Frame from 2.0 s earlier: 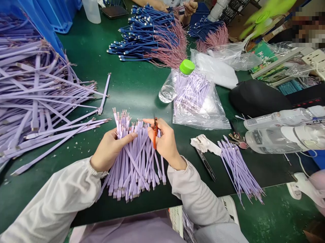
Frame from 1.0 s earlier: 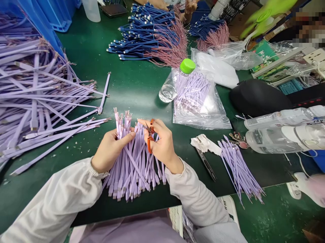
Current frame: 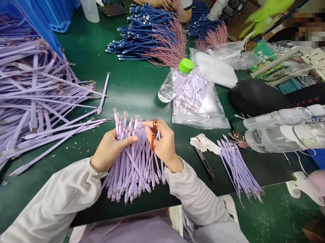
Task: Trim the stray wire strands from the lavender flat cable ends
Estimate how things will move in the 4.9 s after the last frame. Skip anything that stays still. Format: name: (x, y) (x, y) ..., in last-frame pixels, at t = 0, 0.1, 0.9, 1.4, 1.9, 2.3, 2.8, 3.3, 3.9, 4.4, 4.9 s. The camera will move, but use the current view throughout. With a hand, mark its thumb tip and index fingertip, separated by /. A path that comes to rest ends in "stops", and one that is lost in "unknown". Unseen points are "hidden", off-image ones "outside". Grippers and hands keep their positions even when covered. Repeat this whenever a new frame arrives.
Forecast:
left hand: (142, 136)/(136, 132) (142, 136)/(137, 130) (140, 133)/(137, 133) (139, 132)/(137, 131) (141, 133)/(137, 132) (138, 133)/(135, 133) (138, 134)/(134, 133) (140, 133)/(136, 133) (140, 132)/(136, 133) (137, 129)/(131, 133) (136, 130)/(131, 132)
right hand: (149, 129)/(143, 128) (146, 133)/(139, 131) (150, 126)/(144, 121) (151, 130)/(140, 124) (149, 124)/(148, 127) (151, 131)/(140, 123) (149, 131)/(140, 126) (140, 131)/(135, 129) (146, 129)/(149, 131) (157, 129)/(151, 128) (154, 128)/(151, 130)

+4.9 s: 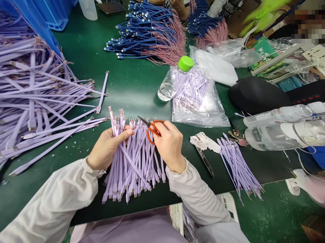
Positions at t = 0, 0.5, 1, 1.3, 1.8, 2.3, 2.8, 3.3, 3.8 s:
left hand: (136, 129)/(131, 131) (141, 133)/(136, 132) (136, 145)/(135, 137) (139, 135)/(136, 137) (138, 131)/(134, 133) (138, 130)/(133, 135) (135, 131)/(131, 133) (133, 130)/(130, 127) (134, 130)/(130, 127)
right hand: (154, 126)/(151, 129) (136, 127)/(135, 124) (148, 125)/(152, 132) (147, 125)/(147, 127) (151, 126)/(145, 124) (155, 126)/(152, 127) (156, 126)/(150, 122) (156, 127)/(151, 124) (157, 127)/(153, 126)

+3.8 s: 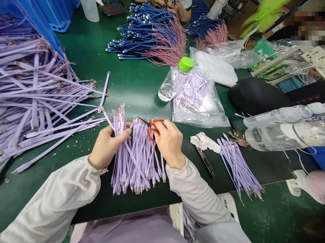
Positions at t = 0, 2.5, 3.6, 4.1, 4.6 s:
orange-handled scissors: (150, 126) (137, 136) (146, 115) (144, 118) (149, 116)
bunch of lavender flat cables: (123, 150) (119, 140) (121, 150) stops
left hand: (135, 129)/(131, 127) (130, 118)/(129, 121) (138, 123)/(131, 125) (138, 123)/(132, 125) (134, 119)/(129, 121)
right hand: (158, 127)/(153, 126) (137, 137)/(134, 139) (134, 117)/(136, 121) (137, 118)/(137, 121) (152, 115)/(147, 113)

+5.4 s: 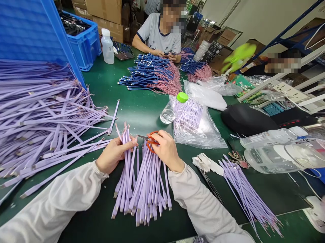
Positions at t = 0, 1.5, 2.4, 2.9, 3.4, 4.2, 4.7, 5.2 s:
left hand: (141, 141)/(136, 142) (142, 141)/(136, 143) (143, 146)/(137, 147) (143, 146)/(138, 147) (143, 146)/(137, 146) (142, 145)/(133, 149) stops
right hand: (152, 139)/(147, 136) (152, 138)/(146, 135) (145, 141)/(141, 137) (147, 141)/(142, 138) (146, 141)/(140, 137) (146, 142)/(139, 137) (147, 142)/(141, 140) (146, 141)/(142, 141)

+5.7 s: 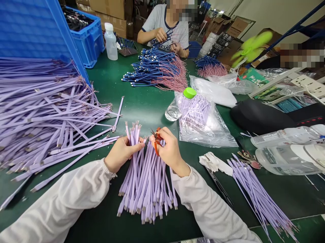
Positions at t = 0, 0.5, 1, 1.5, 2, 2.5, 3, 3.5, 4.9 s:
orange-handled scissors: (157, 138) (157, 136) (163, 131) (154, 144) (157, 142) (160, 137) (158, 140) (154, 138) (155, 135)
left hand: (148, 143)/(144, 142) (146, 142)/(143, 139) (146, 144)/(143, 141) (146, 143)/(141, 142) (147, 142)/(138, 144) (148, 141)/(141, 143) (146, 139)/(141, 141) (144, 138)/(141, 136) (145, 137)/(143, 135)
right hand: (154, 137)/(153, 140) (163, 133)/(158, 132) (156, 134)/(158, 125) (152, 142)/(145, 141) (155, 141)/(149, 142) (156, 136)/(149, 130) (154, 138)/(147, 135) (161, 137)/(155, 135) (159, 135)/(154, 129)

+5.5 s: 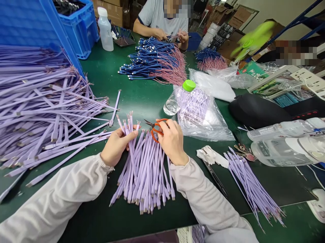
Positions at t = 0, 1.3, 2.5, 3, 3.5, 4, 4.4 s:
left hand: (142, 131)/(139, 128) (143, 131)/(142, 130) (146, 134)/(143, 134) (146, 134)/(143, 134) (145, 133)/(140, 134) (146, 133)/(139, 135) (143, 131)/(141, 132)
right hand: (162, 129)/(156, 123) (158, 127)/(153, 120) (151, 129)/(145, 119) (153, 128)/(147, 121) (155, 128)/(149, 124) (150, 133)/(143, 128) (156, 130)/(150, 127)

